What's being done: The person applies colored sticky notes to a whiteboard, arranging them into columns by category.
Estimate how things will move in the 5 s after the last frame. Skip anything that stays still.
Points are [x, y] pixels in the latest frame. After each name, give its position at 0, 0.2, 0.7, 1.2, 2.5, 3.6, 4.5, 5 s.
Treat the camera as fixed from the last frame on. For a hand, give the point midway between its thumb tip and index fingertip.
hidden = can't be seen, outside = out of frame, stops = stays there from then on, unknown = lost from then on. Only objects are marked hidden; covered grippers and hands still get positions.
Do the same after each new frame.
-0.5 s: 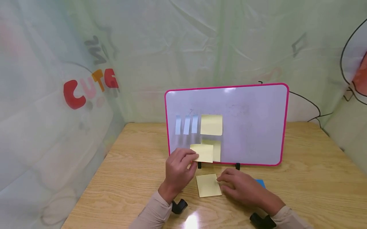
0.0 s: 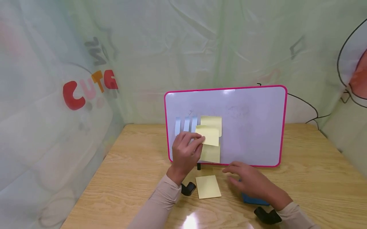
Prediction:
yellow square sticky note: [208, 135] [209, 130] [211, 118] [213, 113] [214, 106] stops
left hand: [211, 137] [213, 132] [215, 120] [217, 115] [219, 109] [219, 109] [219, 112] [219, 113]
right hand: [233, 175] [236, 168] [239, 152] [238, 133] [229, 110] [222, 108] [234, 107] [237, 107]

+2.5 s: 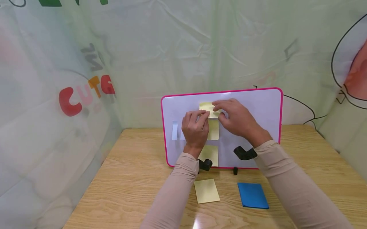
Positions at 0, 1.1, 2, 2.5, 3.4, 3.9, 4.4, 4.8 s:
right hand: [226, 113] [218, 111] [230, 110] [233, 109] [216, 106] [215, 108] [223, 109] [230, 110]

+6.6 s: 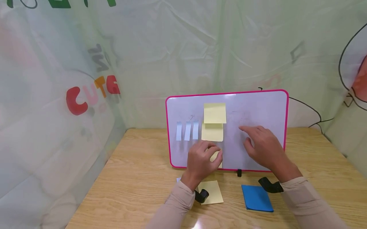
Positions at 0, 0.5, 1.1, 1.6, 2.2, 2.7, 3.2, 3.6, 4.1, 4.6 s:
left hand: [228, 150] [234, 165] [241, 178] [247, 188] [254, 195] [260, 199] [259, 201] [259, 201] [258, 199] [257, 197]
right hand: [250, 135] [254, 146] [259, 157] [261, 165] [264, 176] [266, 181] [269, 180] stops

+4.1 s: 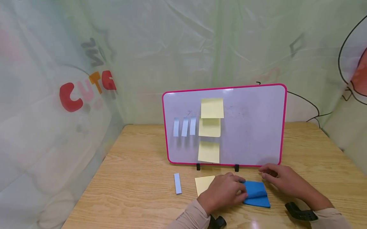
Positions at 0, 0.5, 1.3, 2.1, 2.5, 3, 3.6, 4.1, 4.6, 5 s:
blue square sticky note: [255, 190] [256, 189] [251, 181] [251, 182] [248, 177] [245, 176] stops
left hand: [255, 194] [254, 192] [248, 180] [254, 184] [249, 177] [246, 172] [244, 171] [243, 171] [251, 170] [250, 170]
right hand: [267, 174] [268, 174] [265, 181] [262, 180] stops

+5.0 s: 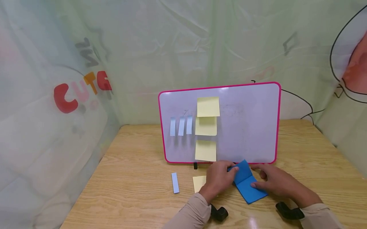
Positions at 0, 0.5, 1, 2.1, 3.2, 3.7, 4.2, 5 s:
blue square sticky note: [242, 171] [241, 170] [239, 165] [245, 141] [246, 113] [245, 112] [246, 109] [243, 105]
left hand: [246, 168] [244, 164] [243, 162] [250, 145] [252, 118] [252, 116] [254, 113] [254, 107]
right hand: [259, 176] [259, 176] [259, 176] [260, 175] [271, 132] [263, 115] [256, 112] [251, 104]

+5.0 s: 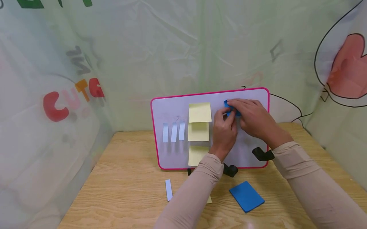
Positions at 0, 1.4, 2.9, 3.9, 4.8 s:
left hand: [244, 112] [243, 119] [242, 123] [244, 131] [249, 185]
right hand: [242, 108] [256, 109] [246, 108] [264, 120] [266, 140]

